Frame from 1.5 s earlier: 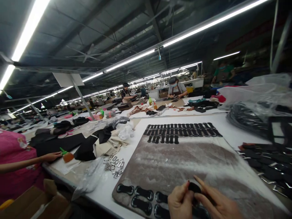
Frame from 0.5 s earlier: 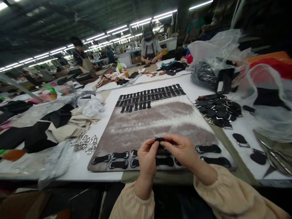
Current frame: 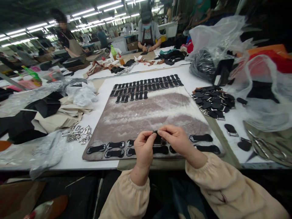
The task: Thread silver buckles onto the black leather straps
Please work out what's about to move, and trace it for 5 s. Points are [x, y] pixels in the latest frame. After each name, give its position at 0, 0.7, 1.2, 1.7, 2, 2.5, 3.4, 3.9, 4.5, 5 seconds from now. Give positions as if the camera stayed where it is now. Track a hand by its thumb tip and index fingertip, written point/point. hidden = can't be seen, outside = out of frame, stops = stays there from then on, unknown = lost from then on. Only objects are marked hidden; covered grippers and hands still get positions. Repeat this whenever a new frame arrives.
black leather strap folded on a silver buckle: [156, 133] [156, 131] [157, 133] [160, 133] [162, 136] [161, 134] [161, 134] [162, 137] stops
left hand: [154, 134]/[153, 134] [154, 131]/[154, 131] [157, 134]/[158, 137] [164, 137]/[165, 142] [166, 140]/[167, 145] [164, 137]/[165, 141] [163, 139]/[162, 144] [164, 139]/[160, 147] [165, 141]/[164, 142] [161, 138]/[163, 142]
right hand: [160, 132]/[159, 136] [158, 134]/[162, 140] [161, 132]/[159, 133] [164, 127]/[162, 133] [161, 134]/[158, 134] [165, 128]/[158, 126] [161, 133]/[169, 141] [162, 137]/[158, 129] [161, 134]/[158, 130] [168, 126]/[161, 129]

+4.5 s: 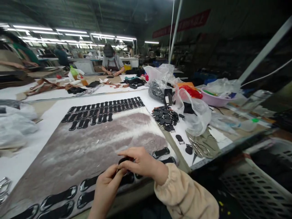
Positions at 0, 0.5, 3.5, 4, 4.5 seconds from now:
black leather strap: [110, 117] [110, 117] [108, 119] [106, 116] [103, 113]
left hand: [127, 168]/[127, 169] [123, 166]/[125, 170] [59, 168]/[73, 165] [61, 167]/[75, 165] [63, 165]/[73, 162]
right hand: [121, 163]/[118, 158] [127, 151]/[123, 155] [101, 108]/[104, 107] unknown

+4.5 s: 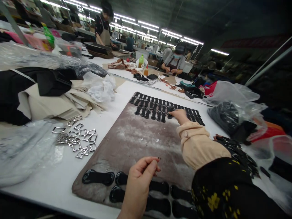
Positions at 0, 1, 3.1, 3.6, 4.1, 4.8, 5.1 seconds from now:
black leather strap: [170, 116] [175, 165] hidden hidden outside hidden [232, 193]
silver rectangular buckle: hidden hidden hidden hidden [62, 169] outside [180, 166]
left hand: [156, 163]/[159, 163] [172, 188]/[162, 157] [93, 136]/[95, 131] [55, 120]/[56, 121] [57, 173]/[55, 174] [171, 216]/outside [170, 167]/[174, 166]
right hand: [170, 112]/[173, 115] [179, 169]/[175, 167] unknown

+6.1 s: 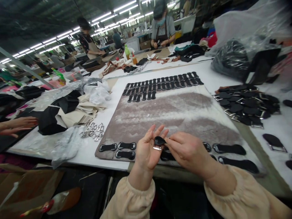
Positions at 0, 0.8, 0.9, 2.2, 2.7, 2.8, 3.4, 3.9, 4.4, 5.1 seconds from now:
black leather strap: [161, 141] [160, 144] [159, 144] [159, 142] [168, 142] [170, 144] [167, 131] [164, 137] [176, 144] [174, 144]
silver rectangular buckle: [158, 145] [155, 144] [154, 143] [157, 141] [161, 138] [162, 138] [168, 135] [167, 141] [179, 144] [174, 144]
left hand: [154, 131]/[156, 126] [146, 128]/[152, 124] [150, 130]/[149, 124] [154, 128]/[144, 115] [164, 132]/[156, 119] [163, 131]/[156, 121] [160, 133]/[159, 126] [170, 145]/[164, 132] [174, 151]/[169, 138] [175, 148]/[169, 145]
right hand: [170, 144]/[165, 144] [167, 146]/[163, 147] [166, 146]/[160, 146] [162, 143]/[158, 142] [164, 143]/[160, 142] [165, 144]/[160, 143] [169, 139]/[164, 138] [167, 144]/[166, 135] [178, 150]/[171, 129] [180, 151]/[170, 123]

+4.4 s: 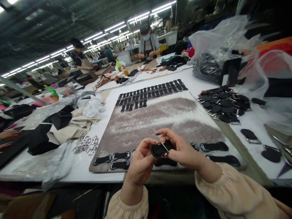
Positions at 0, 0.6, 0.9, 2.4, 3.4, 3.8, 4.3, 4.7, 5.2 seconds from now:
black leather strap: [162, 148] [161, 148] [160, 148] [158, 140] [158, 140] [160, 143] [159, 144] [158, 145] [160, 147]
left hand: [159, 155]/[155, 143] [162, 152]/[156, 150] [160, 151]/[156, 148] [158, 143]/[155, 140] [157, 143]/[155, 140] [161, 149]/[157, 139] [159, 148]/[157, 143] [157, 147]/[154, 145] [158, 148]/[157, 148]
right hand: [165, 154]/[157, 135] [167, 154]/[156, 130] [162, 159]/[156, 129] [160, 141]/[158, 136] [161, 141]/[159, 136] [165, 143]/[162, 140] [162, 145]/[161, 144] [161, 148]/[158, 142] [164, 148]/[161, 146]

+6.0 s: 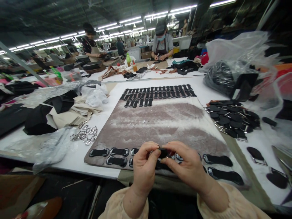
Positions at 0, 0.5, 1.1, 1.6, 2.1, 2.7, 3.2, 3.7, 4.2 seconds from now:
black leather strap: [164, 153] [164, 155] [165, 153] [165, 152] [168, 151] [168, 150] [170, 154] [171, 156] [161, 145]
silver rectangular buckle: hidden hidden hidden hidden hidden [172, 158] [170, 156] [168, 154] [166, 153]
left hand: [158, 151]/[158, 151] [170, 160]/[167, 148] [158, 149]/[164, 146] [161, 153]/[163, 156] [165, 151]/[163, 159] [172, 154]/[171, 161] [168, 158]/[168, 167] [167, 160]/[169, 169] [165, 150]/[167, 148]
right hand: [163, 159]/[163, 150] [169, 157]/[167, 163] [165, 155]/[167, 163] [165, 156]/[165, 160] [170, 152]/[171, 160] [171, 147]/[173, 156] [171, 158]/[168, 145] [170, 155]/[168, 160] [171, 155]/[167, 147]

